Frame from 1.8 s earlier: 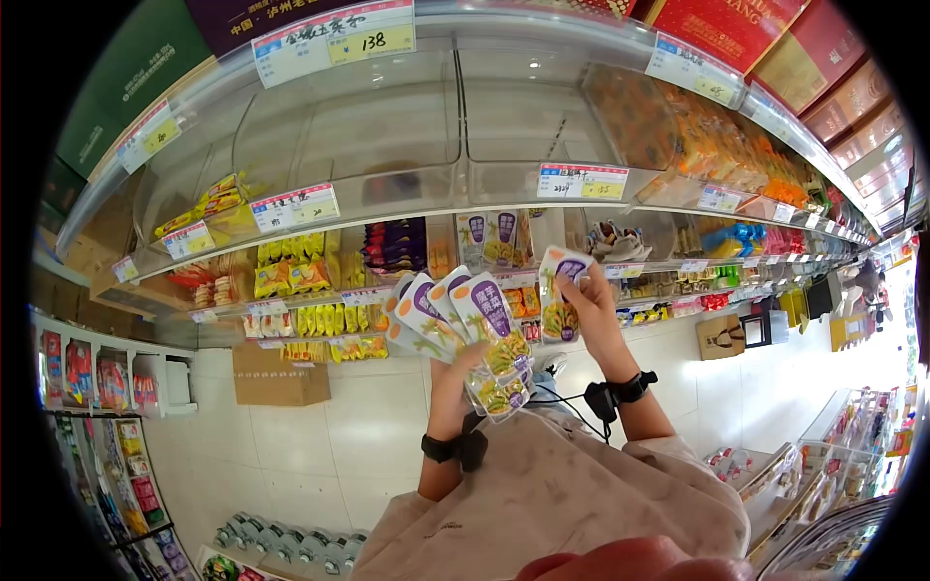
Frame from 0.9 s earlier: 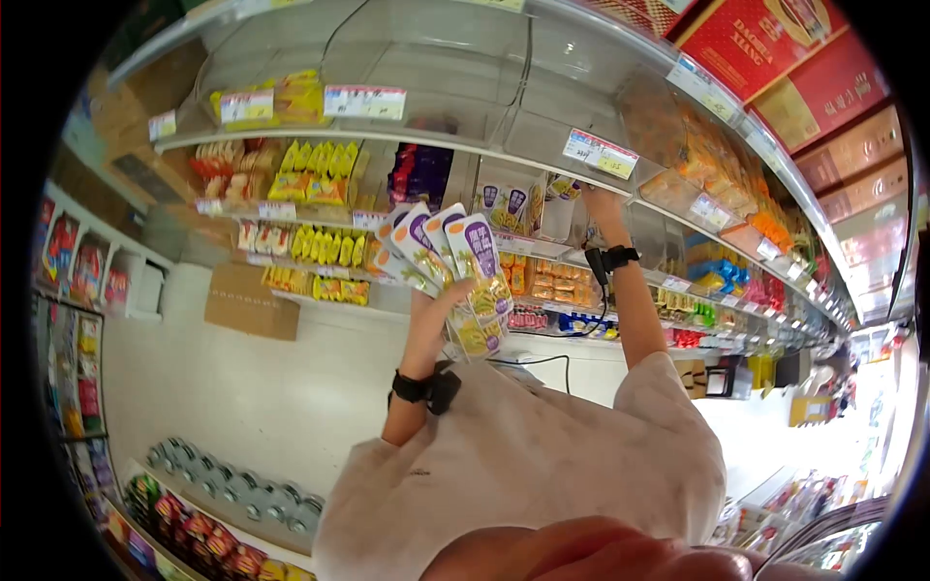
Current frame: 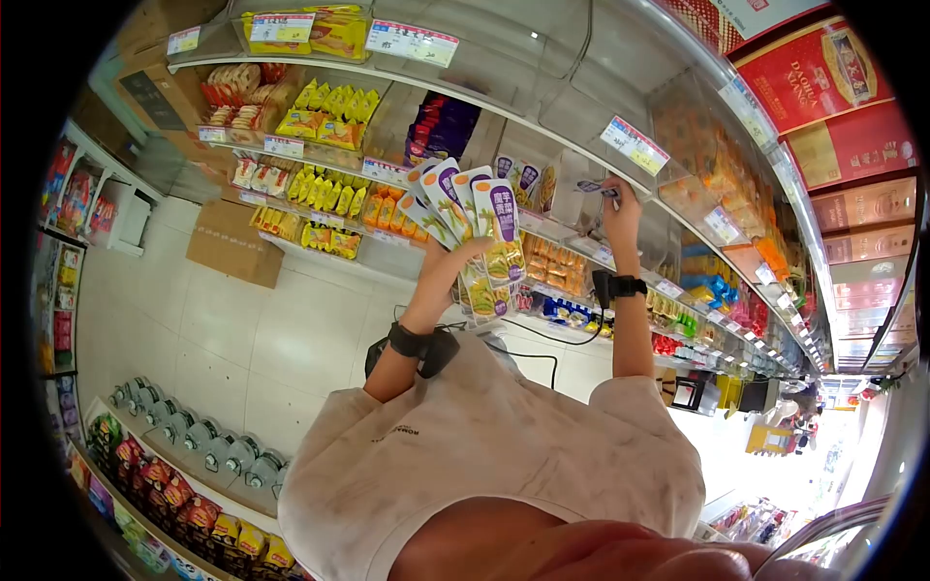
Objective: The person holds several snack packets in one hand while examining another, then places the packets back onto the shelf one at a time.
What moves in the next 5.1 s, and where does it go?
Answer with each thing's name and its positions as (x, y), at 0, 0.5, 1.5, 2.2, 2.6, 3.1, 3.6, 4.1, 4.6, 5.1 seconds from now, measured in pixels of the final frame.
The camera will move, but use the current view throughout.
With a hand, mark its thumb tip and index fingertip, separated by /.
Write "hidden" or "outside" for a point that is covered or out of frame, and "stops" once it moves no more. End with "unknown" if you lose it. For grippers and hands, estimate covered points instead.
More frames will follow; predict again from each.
white and purple snack packet: (593, 189) (572, 208) (658, 259) (620, 216) (619, 209) stops
large bunch of white and purple snack packets: (469, 225) (479, 229) (520, 231) (579, 226) (602, 230) (644, 245) (604, 233) (555, 209) (580, 219) (567, 209)
left hand: (486, 242)/(475, 213) (493, 239)/(482, 213) (531, 239)/(513, 212) (589, 232)/(573, 217) (608, 239)/(599, 227) (648, 254)/(636, 239) (618, 234)/(606, 222) (570, 212)/(555, 198) (608, 245)/(598, 229) (594, 216)/(584, 210)
right hand: (608, 196)/(607, 182) (589, 212)/(588, 197) (668, 263)/(676, 260) (638, 201)/(641, 202) (652, 235)/(639, 224) (652, 266)/(642, 243) (601, 256)/(616, 227) (599, 256)/(574, 239) (624, 252)/(608, 235) (607, 234)/(593, 228)

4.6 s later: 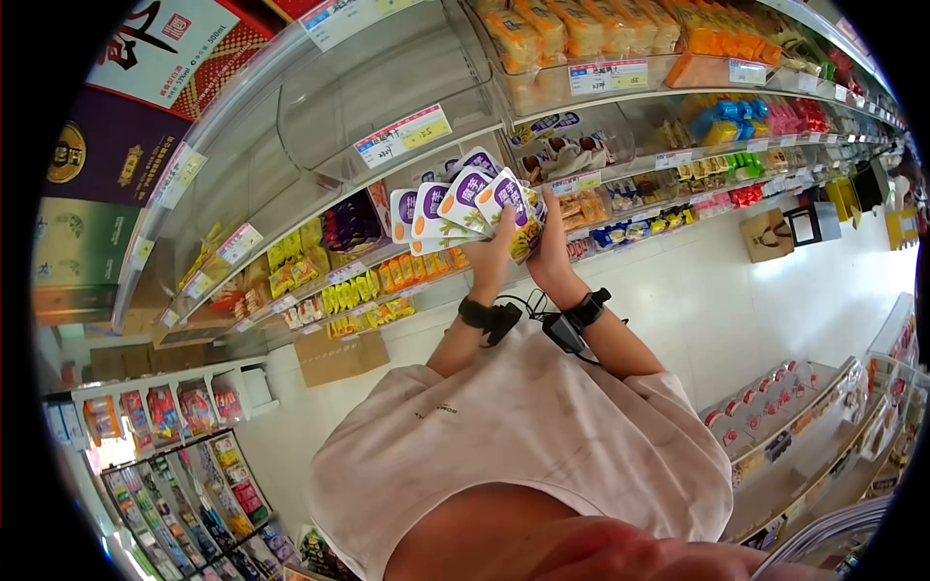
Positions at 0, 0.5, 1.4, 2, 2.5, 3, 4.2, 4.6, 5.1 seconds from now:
large bunch of white and purple snack packets: (468, 208) (453, 208) (443, 126) (473, 139) (476, 150) (486, 150) stops
left hand: (509, 209)/(495, 198) (476, 193)/(475, 189) (434, 123)/(436, 112) (461, 124)/(458, 120) (460, 131)/(461, 125) (466, 129)/(461, 119) (489, 142)/(476, 140) (451, 209)/(443, 196) (452, 183)/(453, 173)
right hand: (545, 193)/(520, 188) (519, 187)/(512, 185) (461, 153)/(474, 101) (481, 153)/(494, 132) (482, 159)/(493, 145) (484, 148)/(486, 124) (481, 161)/(497, 137) (477, 162)/(494, 142) (480, 160)/(504, 149)

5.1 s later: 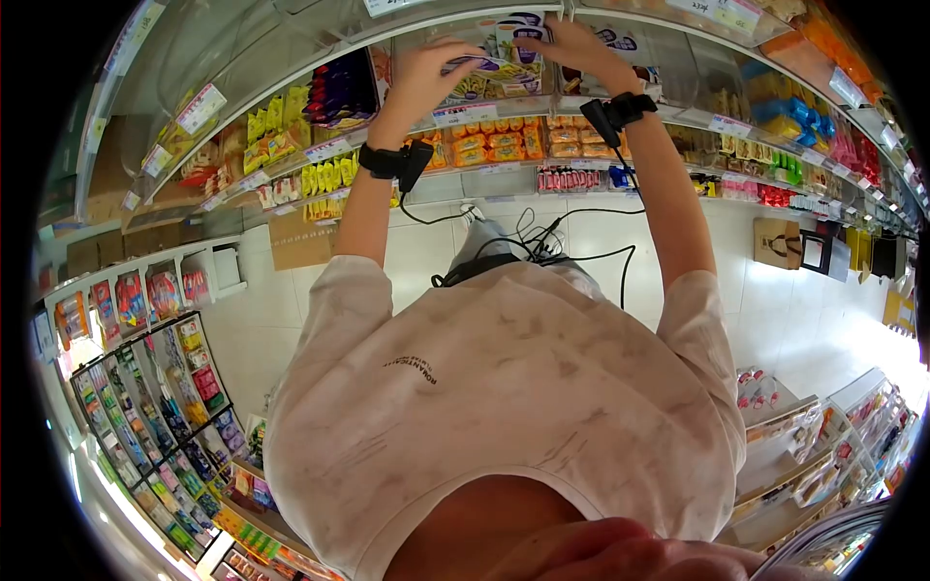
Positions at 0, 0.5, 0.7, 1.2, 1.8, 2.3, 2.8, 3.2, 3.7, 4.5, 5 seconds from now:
large bunch of white and purple snack packets: (523, 44) (526, 56) (522, 57) (520, 51) (521, 46) (507, 54) (511, 54) (520, 52) (519, 56) (522, 51) (529, 50)
left hand: (475, 64)/(479, 53) (516, 56)/(524, 44) (503, 50)/(518, 38) (512, 76)/(531, 62) (529, 71)/(534, 63) (510, 58)/(446, 21) (510, 58)/(484, 35) (501, 37)/(497, 17) (517, 72)/(501, 59) (515, 71)/(510, 12) (527, 85)/(532, 32)
right hand: (515, 49)/(546, 47) (535, 38)/(529, 23) (539, 41)/(534, 27) (536, 49)/(530, 29) (535, 43)/(528, 25) (535, 35)/(530, 21) (537, 37)/(529, 23) (542, 39)/(532, 28) (544, 41)/(537, 26) (545, 66)/(565, 34) (541, 83)/(563, 63)

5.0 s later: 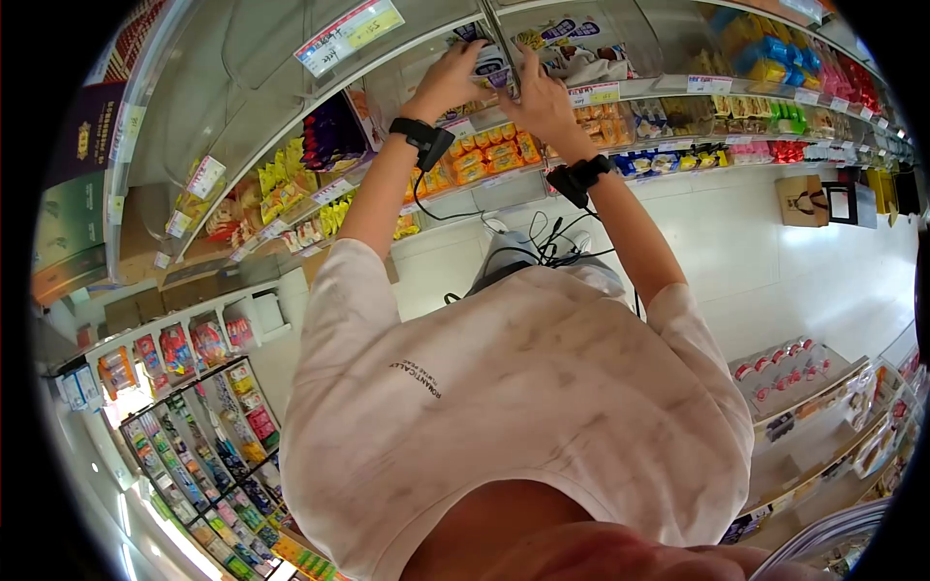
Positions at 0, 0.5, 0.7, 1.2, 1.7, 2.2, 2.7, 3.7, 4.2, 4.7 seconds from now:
left hand: (494, 95)/(485, 43) (493, 87)/(489, 43) (490, 85)/(490, 43) (483, 66)/(469, 22) (486, 80)/(491, 27) (485, 75)/(489, 25) (491, 76)/(483, 27) (484, 72)/(447, 33) (492, 74)/(447, 39) (494, 76)/(489, 25)
right hand: (504, 90)/(520, 64) (492, 111)/(504, 91) (487, 108)/(502, 89) (487, 108)/(504, 94) stops

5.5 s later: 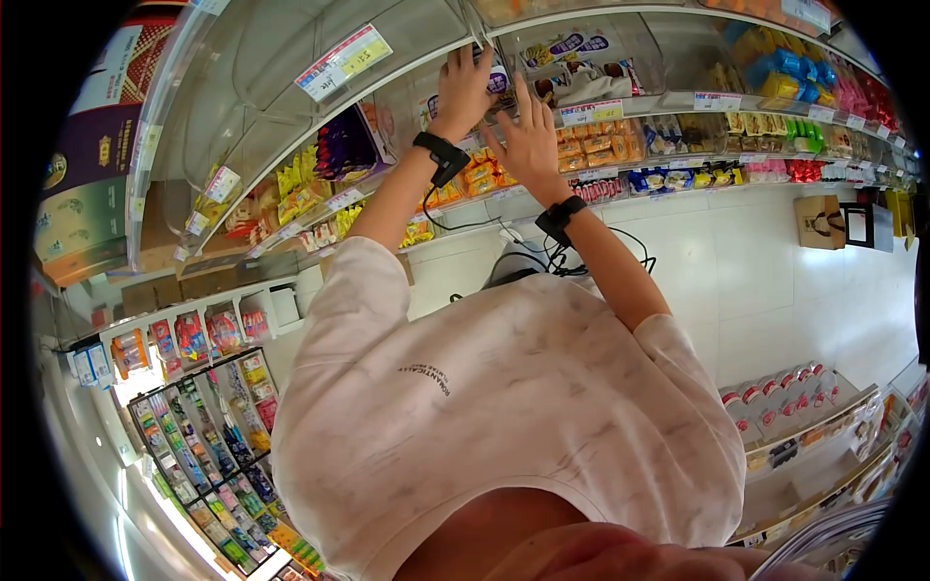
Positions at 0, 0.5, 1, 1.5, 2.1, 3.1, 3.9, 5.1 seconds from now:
small bunch of white and purple snack packets: hidden hidden hidden hidden (459, 110) (457, 113) (456, 110) (386, 180)
left hand: (496, 94)/(495, 39) (497, 102)/(487, 43) (482, 90)/(464, 39) (500, 79)/(470, 40) (465, 58)/(443, 47) (466, 107)/(445, 104) (464, 103)/(449, 84) (399, 192)/(392, 158)
right hand: (488, 127)/(504, 115) (488, 127)/(504, 115) (489, 126)/(504, 113) (489, 126)/(504, 111) (489, 127)/(506, 113) (488, 127)/(503, 110) (489, 127)/(503, 108) (427, 194)/(432, 179)

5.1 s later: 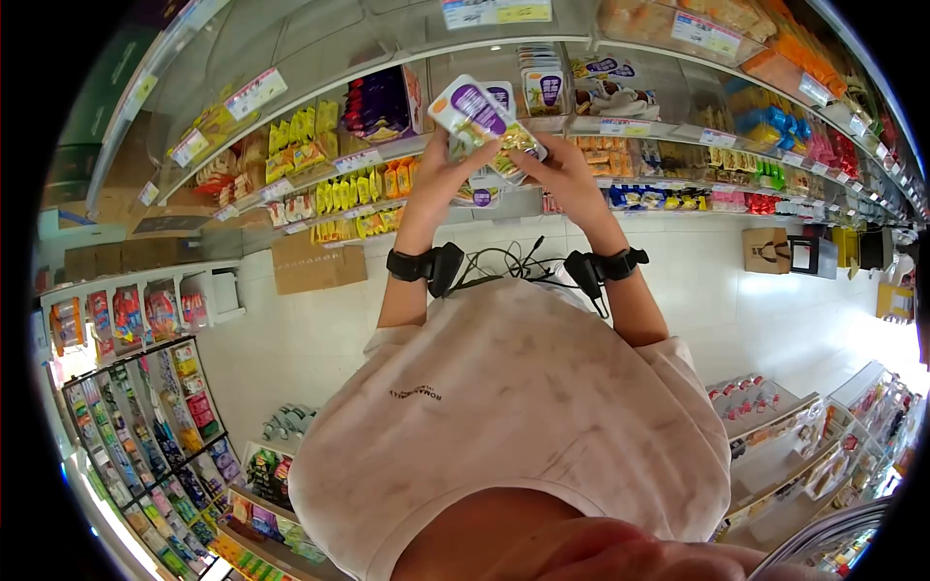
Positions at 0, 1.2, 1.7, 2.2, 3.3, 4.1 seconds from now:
small bunch of white and purple snack packets: (487, 131) (399, 180) (488, 161) (627, 191) (695, 211) (526, 129)
left hand: (493, 147)/(478, 115) (418, 194)/(421, 162) (451, 167)/(464, 144) (583, 171)/(600, 152) (643, 186)/(649, 174) (510, 137)/(517, 126)
right hand: (516, 157)/(512, 146) (434, 210)/(440, 187) (552, 177)/(551, 162) (644, 209)/(649, 186) (708, 218)/(705, 203) (548, 151)/(547, 135)

